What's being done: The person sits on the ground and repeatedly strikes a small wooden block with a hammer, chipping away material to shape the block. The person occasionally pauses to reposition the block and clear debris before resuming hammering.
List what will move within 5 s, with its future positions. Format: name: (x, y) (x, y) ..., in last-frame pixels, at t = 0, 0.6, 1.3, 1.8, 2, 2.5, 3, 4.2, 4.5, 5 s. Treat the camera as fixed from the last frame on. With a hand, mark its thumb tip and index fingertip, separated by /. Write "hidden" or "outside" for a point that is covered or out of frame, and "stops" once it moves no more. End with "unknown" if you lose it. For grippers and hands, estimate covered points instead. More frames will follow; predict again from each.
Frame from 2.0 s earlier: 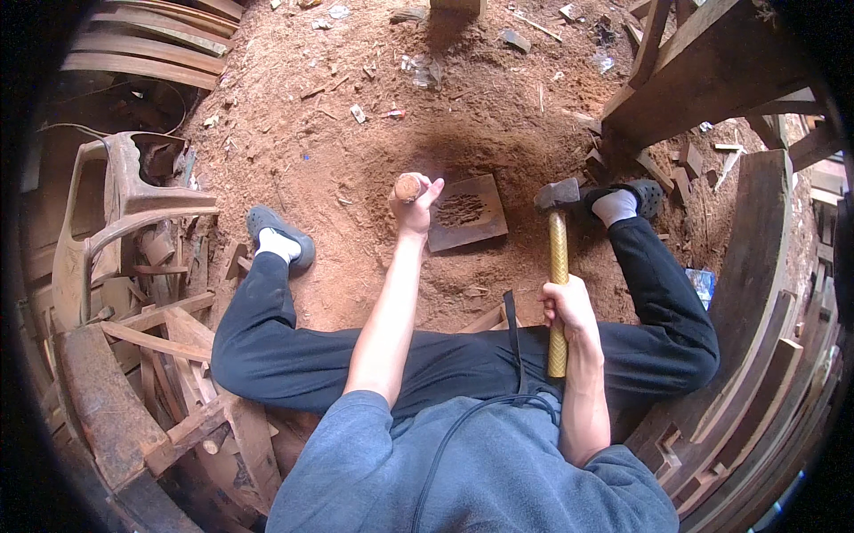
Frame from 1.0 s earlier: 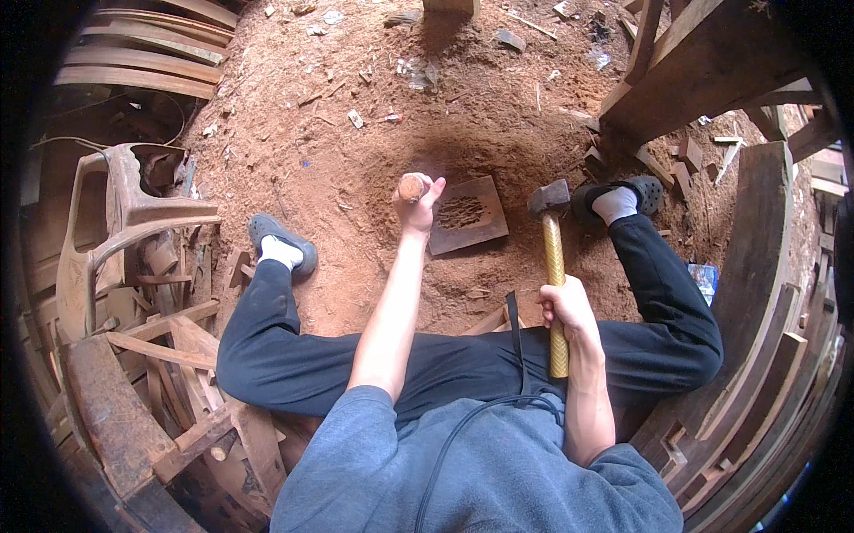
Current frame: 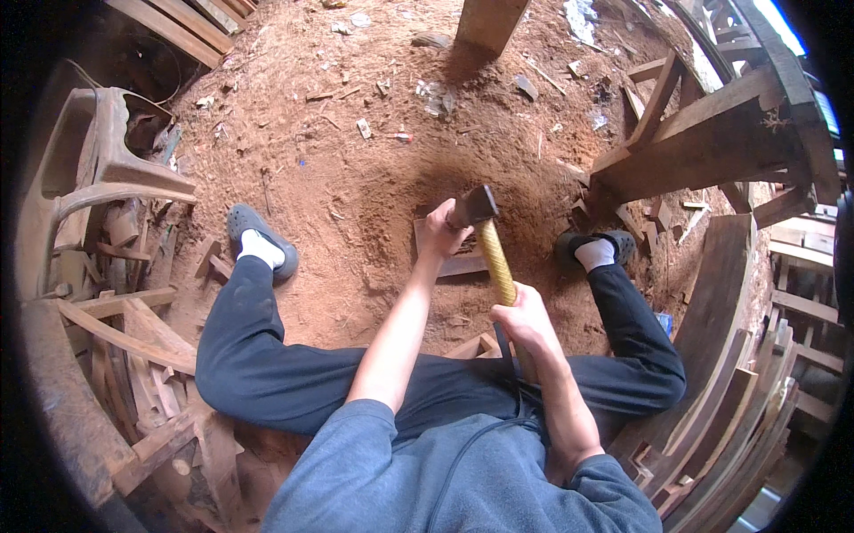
hammer with yellow handle: (498, 264) (487, 269) (473, 274) (477, 273) (482, 273) (510, 265) (518, 262) (521, 273) (532, 285) (526, 286)
wooden-handled chisel: (452, 220) (450, 222) hidden hidden hidden hidden hidden hidden (497, 241) hidden
left hand: (477, 222)/(467, 210) (474, 218)/(466, 212) (465, 225)/(456, 219) (461, 226)/(459, 218) (460, 224)/(461, 216) (494, 221)/(494, 209) (506, 223)/(505, 216) (504, 238)/(511, 229) (515, 257)/(515, 231) (511, 262)/(512, 239)
right hand: (495, 310)/(500, 302) (482, 307)/(493, 284) (468, 310)/(485, 298) (472, 309)/(488, 300) (478, 307)/(490, 297) (503, 305)/(511, 297) (513, 300)/(523, 293) (513, 306)/(524, 302) (517, 317)/(527, 315) (515, 319)/(524, 318)

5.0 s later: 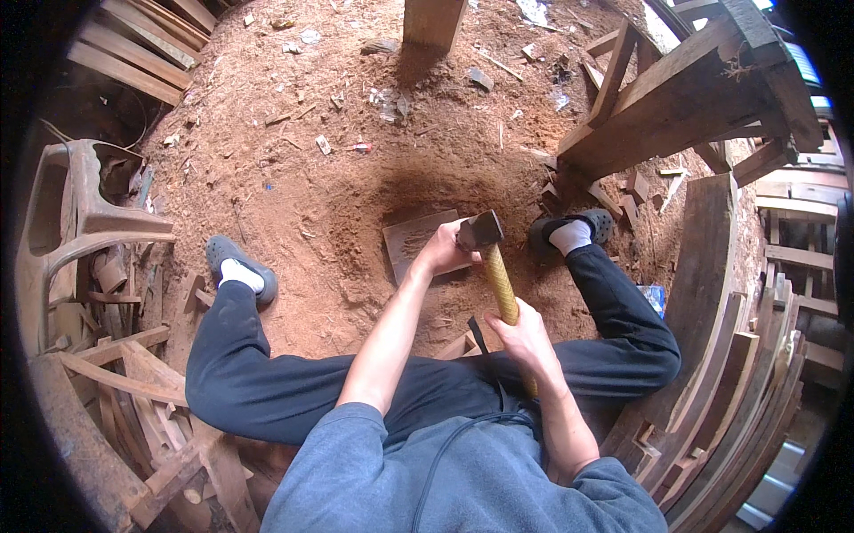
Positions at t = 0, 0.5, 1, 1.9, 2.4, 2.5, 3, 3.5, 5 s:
hammer with yellow handle: (498, 280) (494, 280) (492, 280) (494, 280) (496, 266) (490, 256) (467, 239) stops
left hand: (482, 258)/(480, 234) (488, 247)/(478, 233) (487, 247)/(475, 235) (487, 244)/(476, 232) (475, 230)/(475, 212) (470, 219)/(469, 204) (450, 205)/(449, 200) stops
right hand: (490, 315)/(501, 312) (483, 318)/(498, 311) (485, 317)/(502, 294) (479, 313)/(497, 319) (482, 304)/(494, 303) (477, 293)/(489, 291) (461, 275)/(478, 271) stops

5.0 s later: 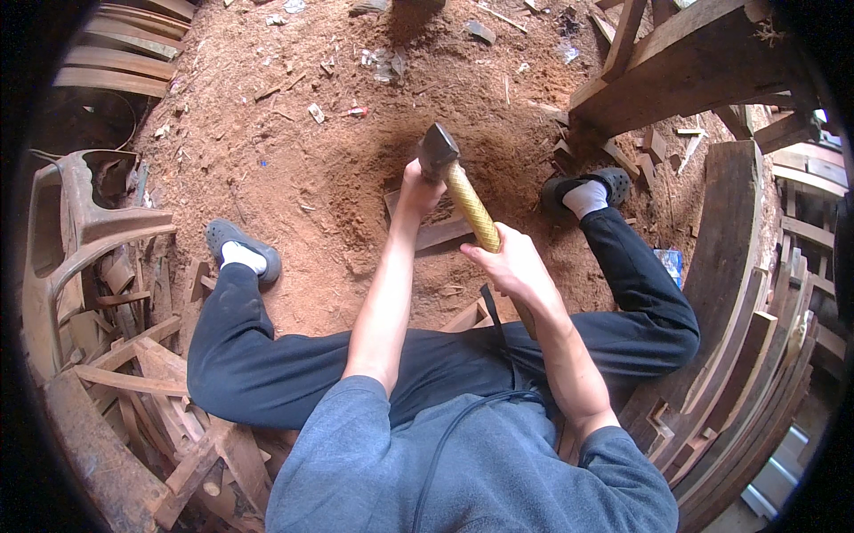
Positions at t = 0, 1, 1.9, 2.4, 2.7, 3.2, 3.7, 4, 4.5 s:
hammer with yellow handle: (471, 208) (472, 227) (737, 255) (669, 166) (491, 220) (692, 287) (765, 287) (522, 206) (567, 251)
wooden-handled chisel: hidden (427, 183) (446, 181) (452, 189) (450, 187) (453, 189) (459, 193) (449, 195) (486, 207)
left hand: (453, 170)/(451, 164) (457, 187)/(454, 176) (457, 181)/(453, 175) (461, 187)/(455, 185) (457, 183)/(453, 182) (461, 184)/(456, 182) (468, 190)/(460, 185) (463, 190)/(458, 186) (488, 206)/(479, 197)
right hand: (465, 249)/(485, 242) (467, 263)/(482, 258) (611, 263)/(643, 272) (591, 245)/(608, 238) (501, 248)/(501, 242) (569, 235)/(577, 232) (694, 260)/(713, 250) (514, 241)/(514, 233) (551, 295)/(559, 290)

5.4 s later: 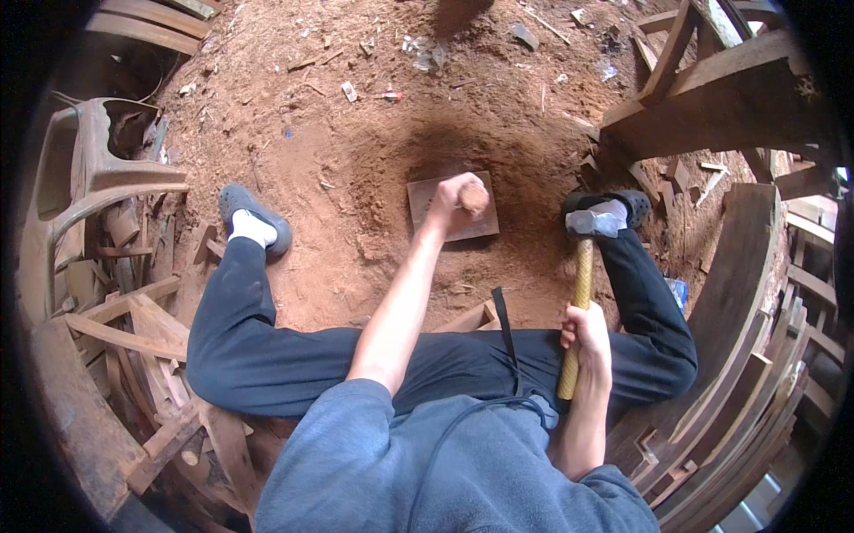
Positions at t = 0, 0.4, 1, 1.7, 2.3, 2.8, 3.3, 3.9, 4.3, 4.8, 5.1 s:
hammer with yellow handle: (583, 285) (576, 282) (573, 281) (572, 282) (571, 281) (501, 259) (521, 259) (531, 268) (527, 261) (524, 255) (519, 250)
wooden-handled chisel: (472, 199) (469, 194) (423, 176) (424, 176) (447, 181) (464, 193) (480, 188) (493, 199) (489, 193) (483, 187) (477, 183)
left hand: (491, 202)/(481, 191) (490, 194)/(483, 184) (455, 180)/(441, 173) (456, 181)/(442, 175) (472, 186)/(459, 180) (479, 193)/(475, 189) (494, 186)/(489, 186) (500, 191)/(497, 189) (499, 190)/(494, 185) (497, 183)/(492, 182) (494, 180)/(488, 180)
right hand: (566, 314)/(572, 314) (560, 309)/(565, 311) (557, 309)/(563, 311) (556, 311)/(562, 311) (553, 314)/(558, 314) (510, 307)/(515, 295) (514, 311)/(519, 301) (521, 317)/(529, 310) (520, 313)/(529, 306) (518, 307)/(524, 299) (514, 302)/(522, 295)

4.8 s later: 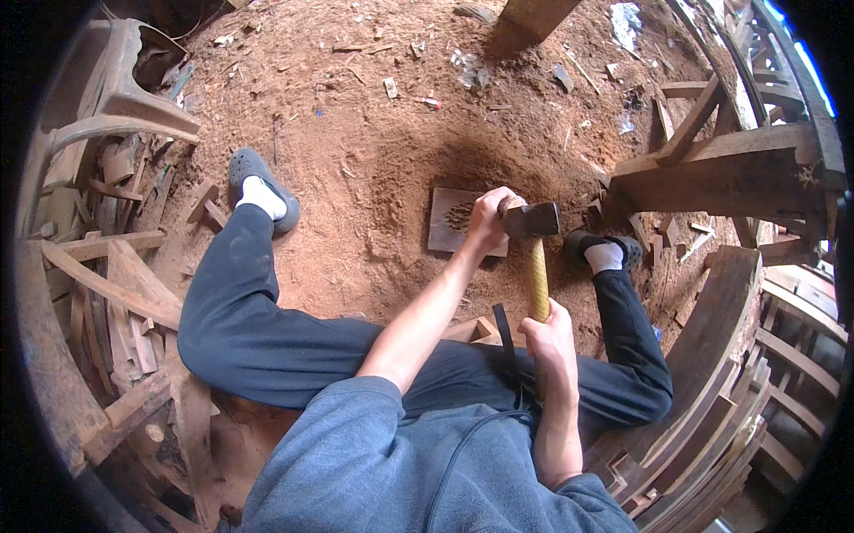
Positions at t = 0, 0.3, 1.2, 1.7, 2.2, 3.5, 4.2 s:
hammer with yellow handle: (536, 277) (533, 272) (529, 266) (567, 267) (547, 246) (549, 248) (585, 305)
wooden-handled chisel: (508, 208) (504, 204) (509, 199) (502, 193) (494, 198) (495, 210) (502, 256)
left hand: (522, 207)/(517, 205) (520, 203)/(514, 202) (519, 209)/(518, 194) (522, 204)/(508, 191) (508, 201)/(503, 194) (506, 214)/(503, 210) (511, 271)/(516, 266)
right hand: (524, 324)/(530, 318) (521, 319)/(527, 314) (510, 291)/(524, 291) (540, 298)/(550, 291) (551, 271)/(554, 263) (552, 275)/(555, 263) (562, 337)/(569, 330)

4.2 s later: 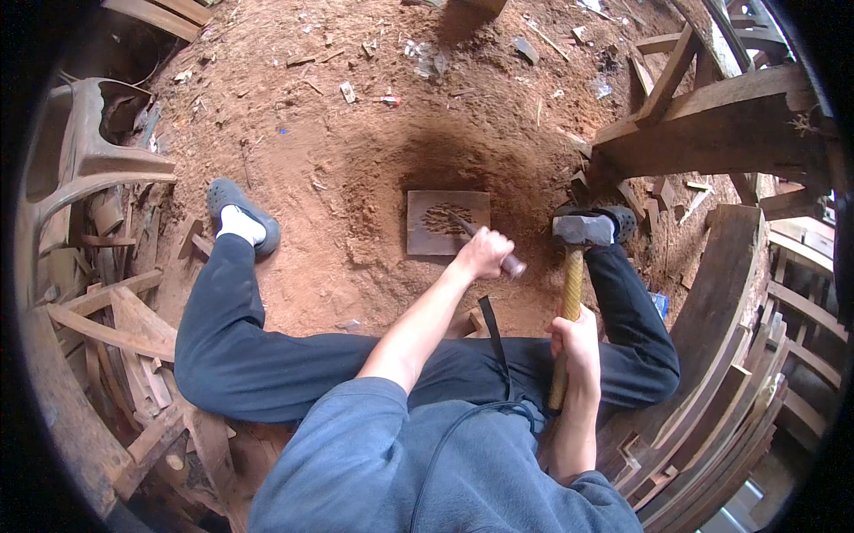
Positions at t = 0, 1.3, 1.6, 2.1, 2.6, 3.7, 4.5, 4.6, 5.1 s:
hammer with yellow handle: (572, 289) (564, 296) (561, 295) (495, 264) (492, 263) (700, 344) (537, 241) (573, 234) (577, 287)
wooden-handled chisel: (486, 245) (418, 184) (429, 187) (452, 207) (455, 203) (469, 209) (469, 215) (476, 216) (484, 228)
left hand: (497, 259)/(501, 253) (446, 194)/(433, 186) (454, 196)/(442, 191) (470, 206)/(466, 201) (474, 207)/(468, 200) (476, 209)/(471, 201) (478, 215)/(470, 211) (480, 215)/(473, 210) (506, 241)/(489, 222)
right hand: (552, 325)/(559, 317) (546, 322)/(552, 318) (543, 322)/(550, 317) (504, 303)/(511, 291) (488, 296)/(498, 290) (611, 277)/(620, 280) (532, 265)/(533, 253) (560, 269)/(559, 260) (555, 315)/(562, 311)

